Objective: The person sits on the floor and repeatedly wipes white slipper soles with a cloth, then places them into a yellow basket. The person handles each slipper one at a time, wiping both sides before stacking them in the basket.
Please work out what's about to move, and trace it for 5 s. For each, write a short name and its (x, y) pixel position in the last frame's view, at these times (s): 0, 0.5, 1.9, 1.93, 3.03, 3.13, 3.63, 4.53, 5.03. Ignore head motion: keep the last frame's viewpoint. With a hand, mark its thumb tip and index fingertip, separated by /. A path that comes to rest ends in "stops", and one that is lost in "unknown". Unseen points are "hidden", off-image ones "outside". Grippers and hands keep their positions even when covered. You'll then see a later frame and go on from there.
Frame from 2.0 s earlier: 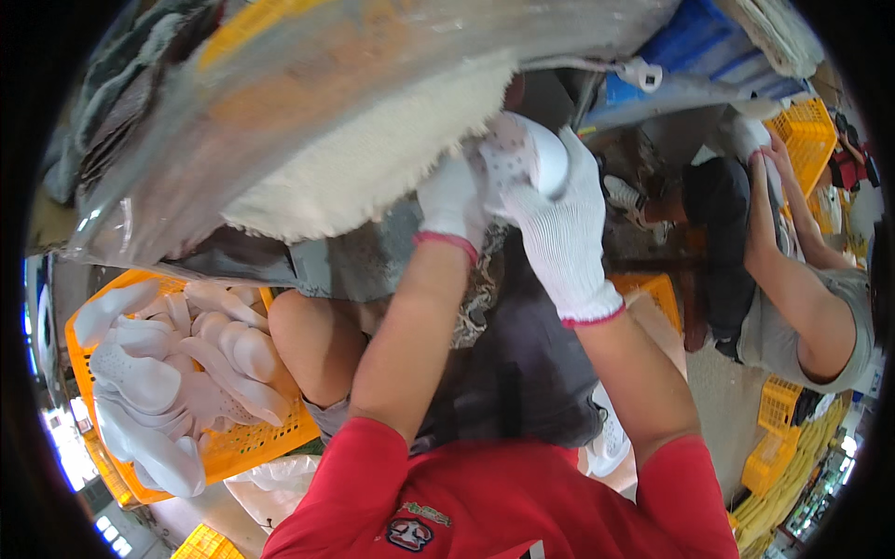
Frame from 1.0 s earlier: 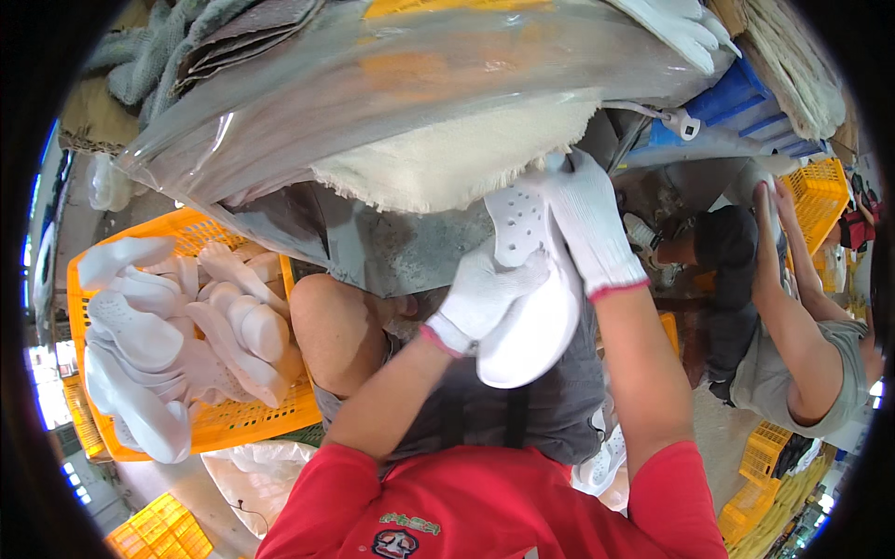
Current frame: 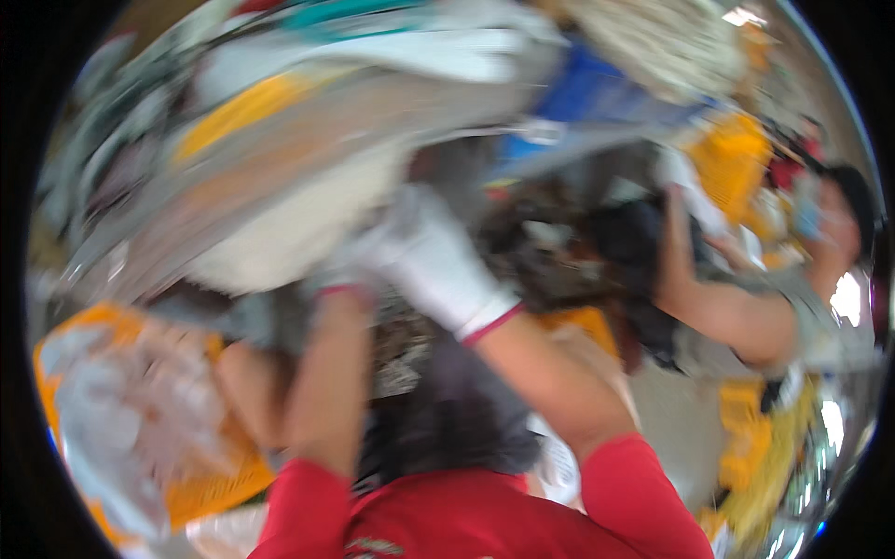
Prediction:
white perforated slipper sole: (412, 286) (364, 311) (377, 341) (373, 339) (351, 289) (351, 278) (410, 348) (404, 333) (389, 336)
left hand: (372, 216)/(381, 204) (320, 273)/(376, 258) (339, 223)/(367, 223) (338, 220)/(367, 221) (320, 246)/(356, 230) (307, 256)/(342, 232) (339, 259)/(372, 242) (377, 286)/(379, 253) (362, 243)/(372, 229)
right hand: (384, 251)/(388, 232) (389, 372)/(354, 352) (337, 347)/(338, 291) (332, 334)/(335, 280) (347, 335)/(360, 292) (334, 320)/(352, 288) (364, 336)/(357, 271) (398, 347)/(383, 300) (340, 292)/(352, 292)

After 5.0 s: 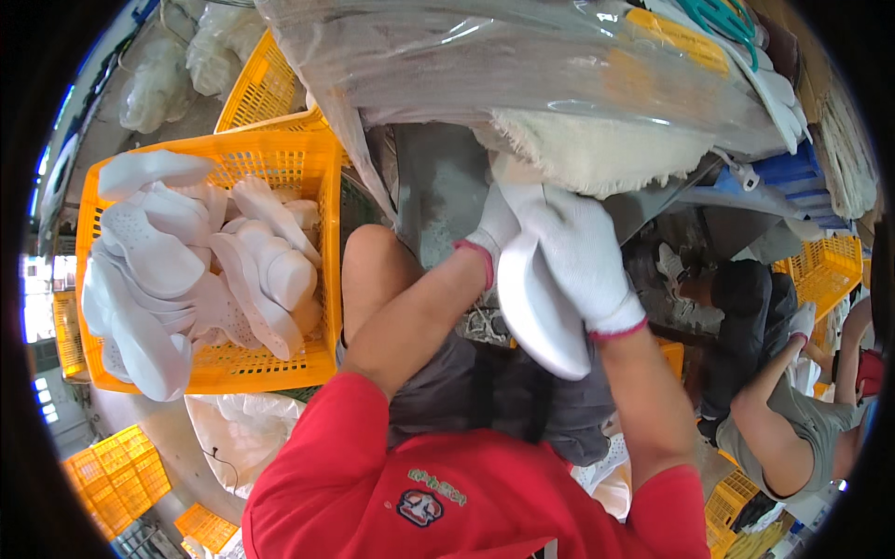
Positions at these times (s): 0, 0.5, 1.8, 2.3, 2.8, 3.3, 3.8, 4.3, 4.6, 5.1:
white perforated slipper sole: (534, 279) (545, 297) (554, 301) (526, 255) (621, 453) hidden hidden hidden hidden hidden
white perforated slipper sole: hidden hidden hidden hidden hidden hidden (205, 279) (326, 338) (394, 340) (636, 291)
stack of white slipper soles: (131, 333) (131, 333) (131, 333) (131, 333) (131, 333) (111, 281) (142, 264) (215, 206) (276, 202) (276, 202)
white slipper sole: hidden hidden hidden hidden hidden hidden hidden (257, 293) (302, 310) (302, 310)
left hand: (534, 182)/(547, 173) (522, 177)/(554, 172) (594, 282)/(553, 231) (520, 327)/(521, 254) (422, 258)/(426, 245) (146, 261)/(107, 251) (226, 269)/(169, 281) (322, 307)/(302, 262) (416, 361)/(432, 327) (565, 253)/(558, 226)
right hand: (528, 217)/(529, 222) (541, 237)/(542, 225) (559, 275)/(521, 264) (494, 282)/(479, 252) (592, 424)/(596, 421) (644, 361)/(637, 351) (651, 305)/(648, 295) (531, 335)/(530, 281) (453, 256)/(441, 239) (646, 367)/(663, 331)

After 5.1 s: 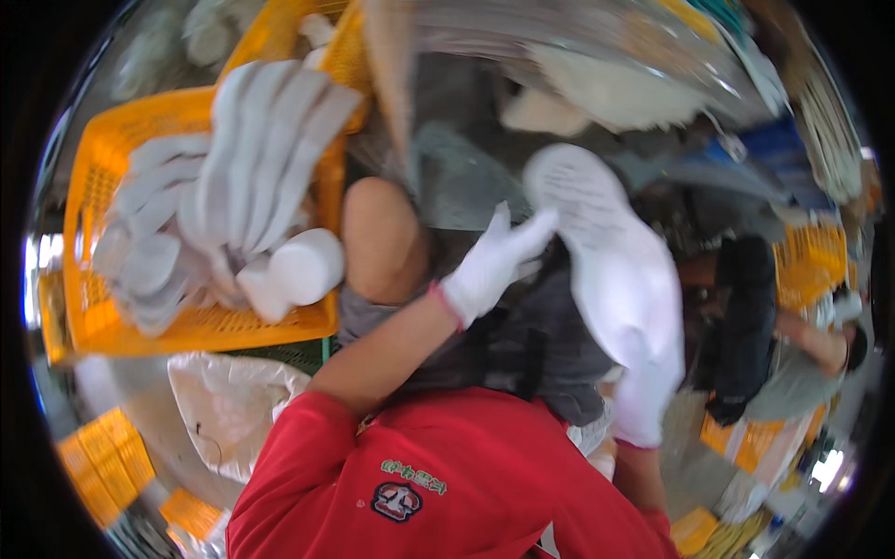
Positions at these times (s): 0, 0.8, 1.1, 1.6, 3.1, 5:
white perforated slipper sole: (613, 266) (546, 177) (602, 219) (607, 154) (558, 234) (532, 201)
left hand: (546, 222)/(540, 200) (523, 165)/(490, 150) (588, 165)/(590, 174) (557, 127)/(552, 130) (516, 144)/(536, 149) (486, 117)/(517, 119)
right hand: (621, 338)/(638, 306) (610, 149)/(608, 143) (615, 185)/(627, 168) (618, 168)/(650, 147) (526, 184)/(529, 163) (572, 246)/(578, 209)

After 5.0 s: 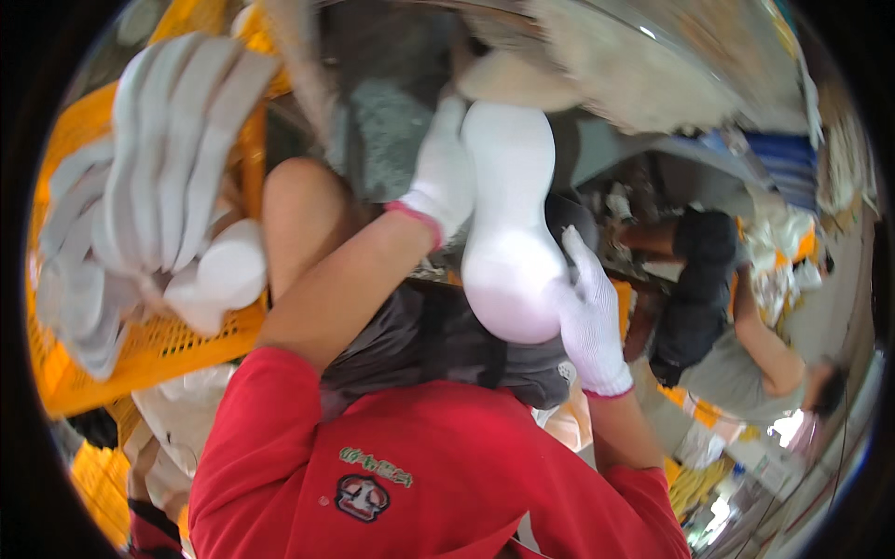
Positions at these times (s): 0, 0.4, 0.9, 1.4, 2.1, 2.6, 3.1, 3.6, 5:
white perforated slipper sole: (512, 224) (562, 268) (538, 375) (534, 366) hidden hidden hidden hidden hidden
white perforated slipper sole: (129, 157) (129, 157) (129, 157) hidden hidden (103, 182) (63, 360) (591, 223) (509, 144)
left hand: (460, 100)/(497, 104) (500, 126)/(498, 161) (478, 172)/(457, 192) (431, 194)/(415, 216) (423, 258)/(435, 229) (106, 216)/(99, 213) (83, 361)/(91, 331) (530, 286)/(517, 246) (476, 130)/(427, 115)
right hand: (550, 272)/(558, 225) (579, 330)/(597, 301) (585, 301)/(581, 301) (604, 288)/(604, 284) (581, 223)/(586, 219) (595, 259)/(586, 251) (445, 327)/(430, 284) (640, 320)/(640, 300) (611, 121)/(596, 114)

